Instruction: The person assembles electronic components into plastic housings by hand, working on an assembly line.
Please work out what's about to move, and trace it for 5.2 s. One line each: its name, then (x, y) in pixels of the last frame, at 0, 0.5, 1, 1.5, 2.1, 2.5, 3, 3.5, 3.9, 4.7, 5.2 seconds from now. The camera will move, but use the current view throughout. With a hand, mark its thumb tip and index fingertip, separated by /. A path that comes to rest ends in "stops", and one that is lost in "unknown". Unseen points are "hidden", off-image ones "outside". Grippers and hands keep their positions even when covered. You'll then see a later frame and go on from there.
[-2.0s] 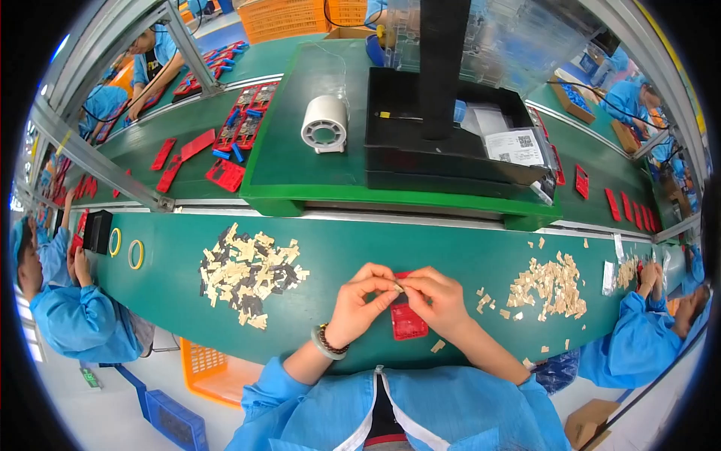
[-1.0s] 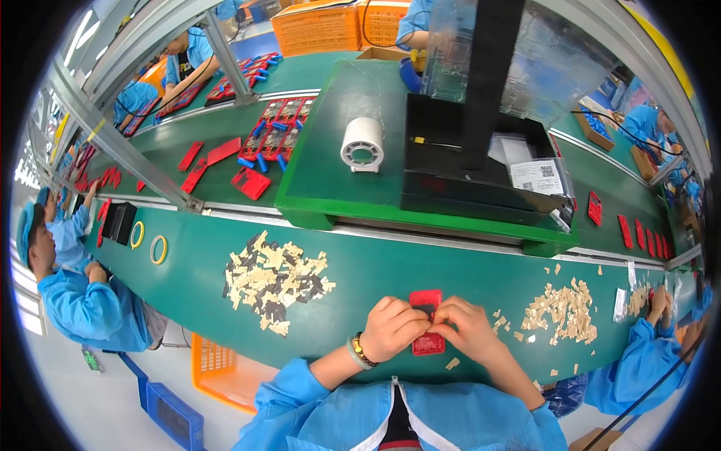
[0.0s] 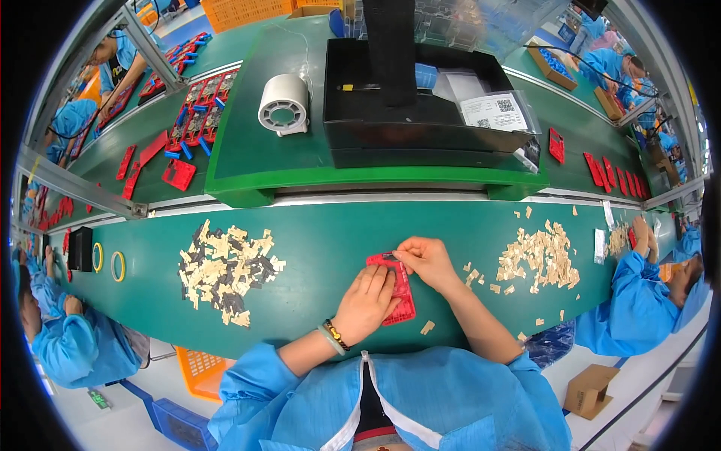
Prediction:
red plastic housing: (392, 289) (393, 288) (395, 288) (398, 289) (397, 202) hidden hidden hidden hidden (198, 170) (198, 170)
red plastic housing: (594, 169) (594, 169) (594, 169) (594, 169) (594, 169) (594, 169) (594, 169) (580, 166) (567, 203) (392, 283) (392, 283)
small black adhesive strip: hidden hidden hidden hidden hidden hidden hidden (246, 268) (304, 240) (362, 270) (371, 267)
left hand: (398, 300)/(392, 274) (398, 300)/(392, 275) (397, 297)/(390, 270) (401, 280)/(398, 253) (254, 275)/(213, 256) (219, 285)/(216, 271) (195, 287)/(191, 280) (251, 275)/(245, 268) (307, 246)/(306, 239) (358, 271)/(359, 264) (371, 275)/(377, 270)
right hand: (395, 253)/(396, 256) (391, 255)/(395, 257) (404, 265)/(406, 252) (406, 325)/(404, 313) (407, 223)/(406, 205) (429, 289)/(433, 254) (550, 197)/(554, 184) (578, 182)/(578, 180) (565, 216)/(570, 210) (365, 274)/(366, 267) (381, 271)/(380, 259)

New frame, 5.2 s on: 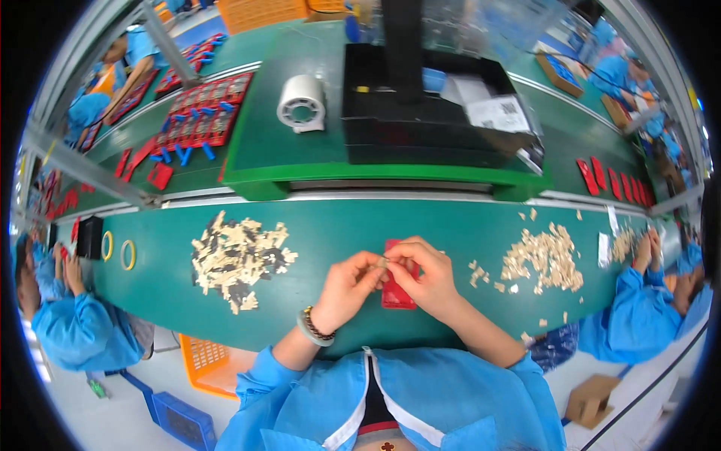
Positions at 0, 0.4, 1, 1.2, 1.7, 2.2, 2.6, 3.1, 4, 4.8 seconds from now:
small black adhesive strip: (383, 262) (387, 266) (417, 299) (403, 292) (395, 266) (411, 239) (400, 243) (401, 243) (405, 244) hidden
left hand: (383, 269)/(388, 265) (385, 269)/(388, 267) (403, 319)/(407, 310) (395, 295)/(399, 286) (391, 271)/(393, 264) (407, 294)/(411, 269) (409, 291)/(411, 263) (410, 290)/(409, 262) (413, 290)/(408, 257) (409, 265)/(409, 241)
right hand: (393, 265)/(391, 253) (392, 267)/(395, 256) (432, 262)/(434, 255) (417, 287)/(426, 274) (432, 286)/(438, 277) (417, 239)/(416, 242) (406, 242)/(407, 245) (405, 243)/(407, 245) (418, 260)/(414, 245) (421, 307)/(419, 298)

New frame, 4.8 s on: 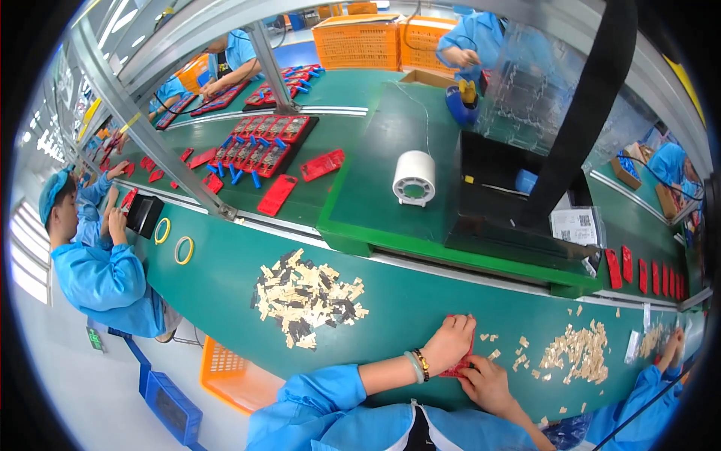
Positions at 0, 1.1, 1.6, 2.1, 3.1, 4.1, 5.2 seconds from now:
red plastic housing: (460, 355) hidden (317, 177) stops
red plastic housing: (627, 264) (627, 264) (620, 262) (620, 291) (447, 345) stops
small black adhesive strip: hidden hidden hidden (307, 287) (444, 337) (463, 367) (464, 314)
left hand: (460, 341)/(466, 319) (297, 282)/(295, 277) (288, 291)/(287, 288) (304, 294)/(301, 291) (436, 340)/(439, 336) (448, 368)/(462, 360) (442, 346)/(452, 331)
right hand: (461, 380)/(462, 372) (564, 315)/(566, 305) (612, 281)/(615, 270) (616, 306)/(622, 296) (447, 341)/(451, 330) (506, 343)/(514, 334) (468, 314)/(470, 315)

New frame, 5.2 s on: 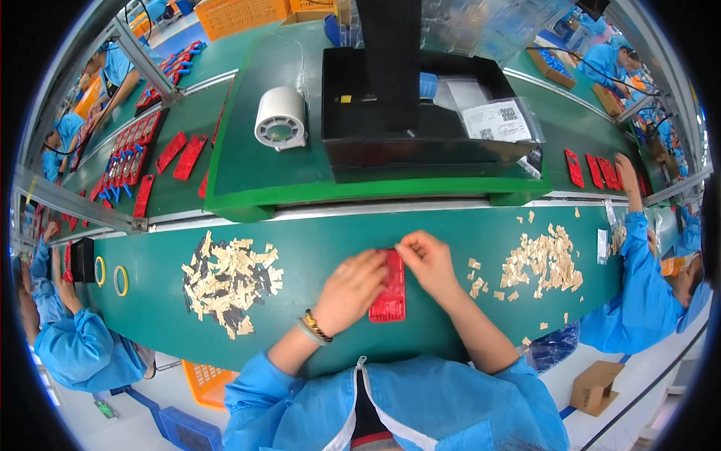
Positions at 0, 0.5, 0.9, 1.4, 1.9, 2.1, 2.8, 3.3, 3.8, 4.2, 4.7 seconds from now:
red plastic housing: (575, 168) (575, 168) (575, 168) (575, 168) (575, 168) (575, 168) (558, 162) (551, 239) (391, 290) stops
small black adhesive strip: hidden hidden hidden hidden hidden hidden hidden (234, 258) (365, 285) stops
left hand: (380, 288)/(385, 269) (393, 294)/(391, 269) (393, 294)/(390, 270) (390, 291)/(390, 268) (399, 272)/(394, 245) (391, 281)/(387, 247) (232, 277)/(227, 267) (232, 264)/(232, 255) (366, 304)/(367, 296) (368, 291)/(370, 283) (372, 294)/(373, 271)
right hand: (397, 246)/(400, 246) (389, 247)/(391, 250) (388, 249)/(392, 251) (399, 262)/(400, 246) (405, 323)/(401, 310) (405, 319)/(399, 309) (550, 200)/(550, 182) (539, 254)/(540, 256) (378, 298)/(371, 286) (375, 299)/(368, 278) (380, 277)/(379, 273)

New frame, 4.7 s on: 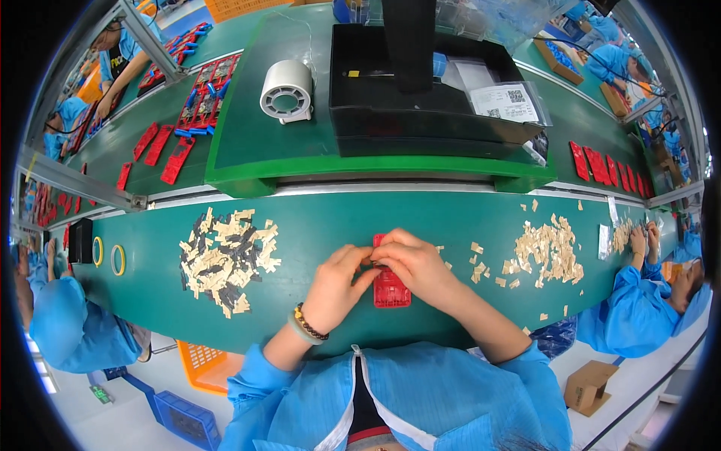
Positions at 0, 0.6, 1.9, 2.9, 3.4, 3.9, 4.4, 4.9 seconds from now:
red plastic housing: (579, 160) (579, 160) (579, 160) (579, 160) (579, 160) (579, 160) (579, 160) (557, 156)
small black adhesive strip: (370, 263) (380, 256) (395, 275) (393, 239) (390, 241) (393, 242) (389, 239) (384, 236)
left hand: (373, 274)/(375, 250) (378, 266)/(382, 261) (387, 287)/(389, 279) (390, 280)/(391, 259) (390, 281)/(393, 259) (390, 279)/(393, 259) (394, 258)/(397, 233) (382, 314)/(396, 282)
right hand: (381, 257)/(381, 252) (386, 259)/(387, 250) (393, 291)/(410, 279) (397, 234)/(399, 237) (396, 236)/(400, 237) (409, 254)/(407, 239) (441, 279)/(442, 271) (557, 182)/(558, 171)

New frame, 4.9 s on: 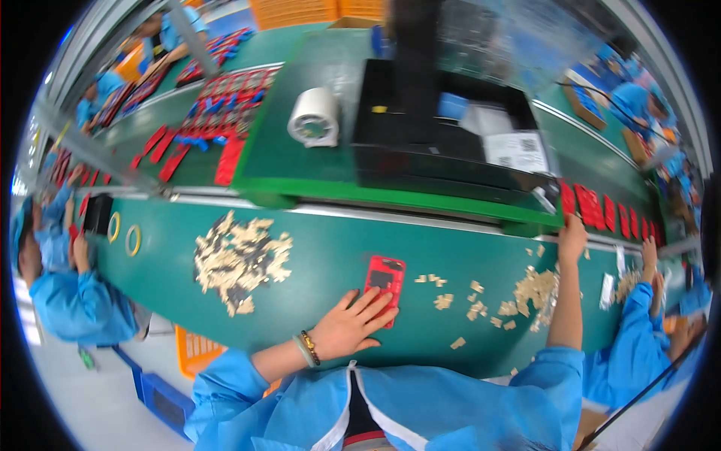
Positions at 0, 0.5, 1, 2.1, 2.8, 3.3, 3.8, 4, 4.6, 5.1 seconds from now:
red plastic housing: (568, 201) (540, 287) (369, 316) stops
small black adhesive strip: hidden hidden (287, 244) (385, 290) (390, 314) (377, 298) (367, 285) stops
left hand: (377, 337)/(394, 308) (274, 243)/(274, 233) (284, 248)/(280, 243) (382, 295)/(386, 288) (382, 320)/(387, 313) (378, 305)/(385, 292) (366, 325)/(364, 301) stops
right hand: (566, 227)/(568, 216) (516, 310)/(520, 311) (389, 319)/(390, 282) (391, 291)/(391, 284) (388, 323)/(401, 312) (433, 294)/(435, 281) (371, 281)/(376, 282) (371, 283)/(376, 284) stops

